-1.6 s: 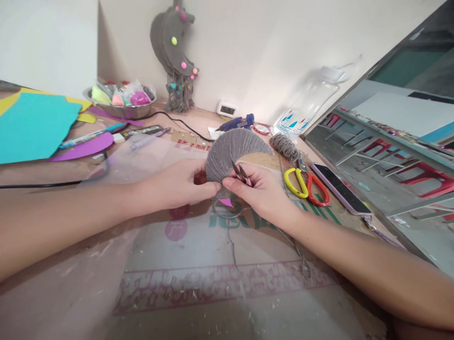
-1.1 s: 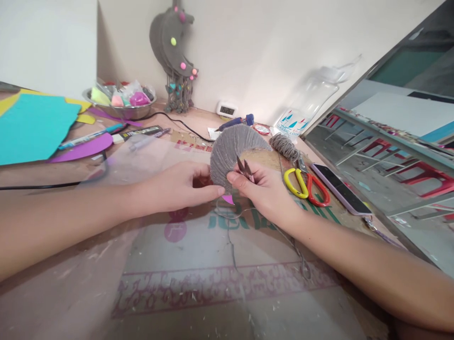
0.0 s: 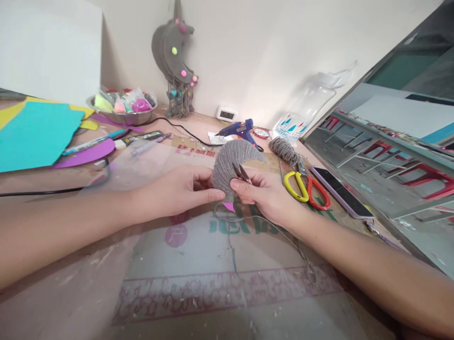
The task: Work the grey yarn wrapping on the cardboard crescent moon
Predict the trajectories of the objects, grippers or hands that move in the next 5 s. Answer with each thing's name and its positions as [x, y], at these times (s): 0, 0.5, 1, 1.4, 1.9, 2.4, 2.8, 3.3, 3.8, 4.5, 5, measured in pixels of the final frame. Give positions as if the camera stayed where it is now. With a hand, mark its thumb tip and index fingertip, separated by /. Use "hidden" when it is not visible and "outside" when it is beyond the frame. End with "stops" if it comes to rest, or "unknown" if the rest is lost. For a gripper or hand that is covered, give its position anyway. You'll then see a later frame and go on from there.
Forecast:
grey yarn-wrapped crescent moon: [228, 161] [221, 147] [220, 146] stops
left hand: [227, 194]/[221, 200] [224, 183]/[216, 188] [223, 180]/[213, 186] [222, 182]/[213, 188] [222, 182]/[213, 189] [223, 181]/[214, 187] [223, 183]/[213, 189] [223, 183]/[217, 188] [223, 182]/[215, 187] [223, 184]/[219, 188] [223, 185]/[223, 186]
right hand: [231, 183]/[243, 191] [243, 179]/[235, 168] [239, 184]/[232, 172] [239, 184]/[231, 173] [239, 184]/[232, 174] [238, 184]/[232, 172] [237, 185]/[231, 173] [237, 184]/[232, 176] [236, 185]/[231, 172] [236, 184]/[230, 174] [235, 184]/[230, 176]

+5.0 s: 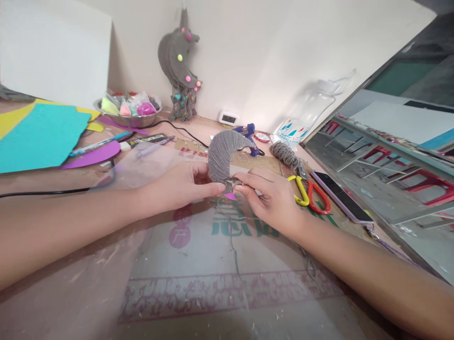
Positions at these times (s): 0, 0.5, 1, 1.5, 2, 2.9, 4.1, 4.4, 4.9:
grey yarn-wrapped crescent moon: [221, 152] [224, 150] [223, 153] [224, 150] [229, 152] [232, 154] [222, 153] stops
pink thread snips: [240, 183] [241, 184] [241, 184] [250, 181] [241, 199] [246, 194] [240, 199] [241, 198] [244, 194]
left hand: [226, 188]/[226, 189] [227, 188]/[224, 190] [228, 189]/[223, 193] [225, 186]/[224, 190] [226, 190]/[228, 194] [224, 181]/[216, 194] [228, 184]/[223, 192] [227, 191]/[226, 192] [225, 177]/[213, 196]
right hand: [238, 187]/[233, 179] [238, 188]/[232, 176] [238, 188]/[233, 178] [236, 190]/[237, 178] [240, 199]/[231, 197] [239, 198]/[236, 197] [238, 200]/[231, 198] [238, 200]/[232, 197] [240, 196]/[233, 194]

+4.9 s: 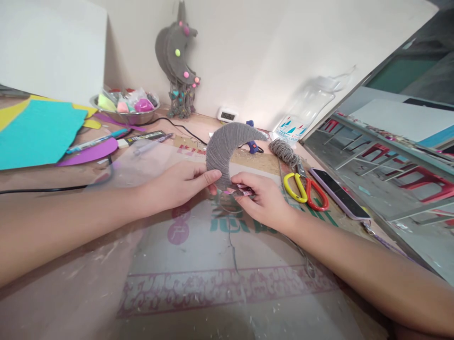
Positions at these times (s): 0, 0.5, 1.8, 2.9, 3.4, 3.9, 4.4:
left hand: [223, 174]/[212, 193] [224, 186]/[217, 195] stops
right hand: [238, 193]/[232, 191] [235, 191]/[231, 189] [228, 188]/[239, 195] stops

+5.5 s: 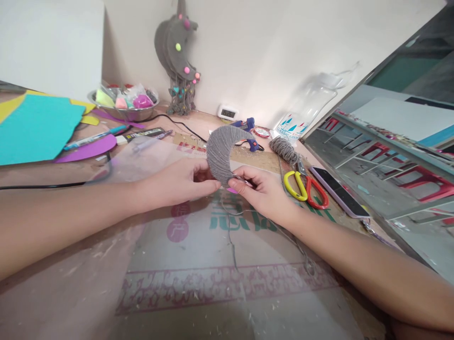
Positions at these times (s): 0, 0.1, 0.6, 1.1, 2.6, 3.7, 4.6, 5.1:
grey yarn-wrapped crescent moon: [220, 149] [218, 149] [219, 153] [218, 134] [216, 133] [195, 125] [195, 134] [193, 131]
blue hot glue gun: [243, 125] [243, 125] [243, 125] [243, 125] [243, 125] [243, 125] [241, 128] [256, 120]
left hand: [220, 186]/[217, 190] [223, 186]/[213, 192] [224, 185]/[220, 190] [220, 169]/[218, 178] [213, 143]/[221, 144] [213, 143]/[202, 171] [215, 155]/[195, 176] [214, 155]/[198, 174]
right hand: [229, 182]/[232, 188] [229, 182]/[233, 188] [232, 177]/[237, 187] [235, 174]/[233, 176] [255, 151]/[246, 142] [226, 163]/[230, 170] [246, 142]/[249, 129] [249, 132]/[250, 131]

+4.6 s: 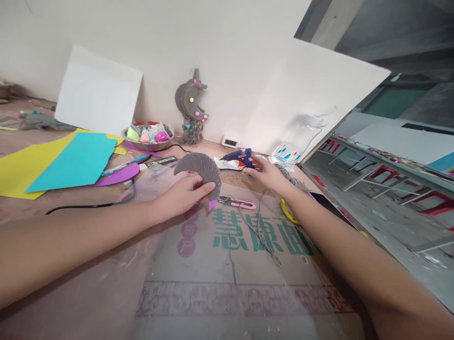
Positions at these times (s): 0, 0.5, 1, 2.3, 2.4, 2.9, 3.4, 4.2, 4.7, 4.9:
blue hot glue gun: [240, 157] [253, 150] [268, 190] [255, 203] [255, 203] [255, 202] [259, 197] [251, 173] [247, 160] [247, 160]
right hand: [245, 169]/[248, 158] [248, 160]/[249, 159] [257, 196]/[256, 202] [244, 210]/[245, 207] [244, 210]/[245, 207] [243, 209]/[244, 205] [248, 202]/[250, 206] unknown

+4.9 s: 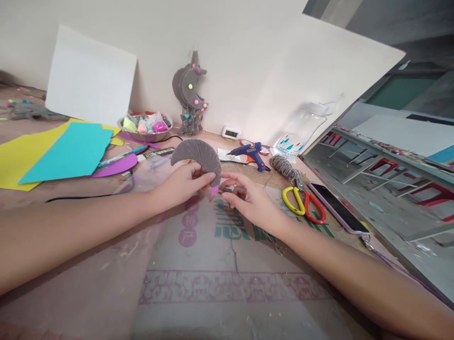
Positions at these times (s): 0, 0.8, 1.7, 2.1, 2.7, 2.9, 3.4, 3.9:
grey yarn-wrapped crescent moon: [202, 154] [205, 157] [206, 158] [207, 158] [210, 174] [211, 169] [216, 164] [210, 159]
left hand: [216, 173]/[206, 189] [218, 181]/[205, 196] [218, 181]/[206, 196] [220, 182]/[206, 196] [222, 189]/[222, 190] [224, 192]/[227, 192] [219, 173]/[209, 186] [217, 173]/[206, 183]
right hand: [224, 194]/[221, 177] [227, 188]/[228, 193] [229, 186]/[228, 191] [232, 183]/[226, 184] [227, 193]/[229, 193] [226, 192]/[227, 191] [262, 157]/[266, 158] [251, 162]/[254, 158]

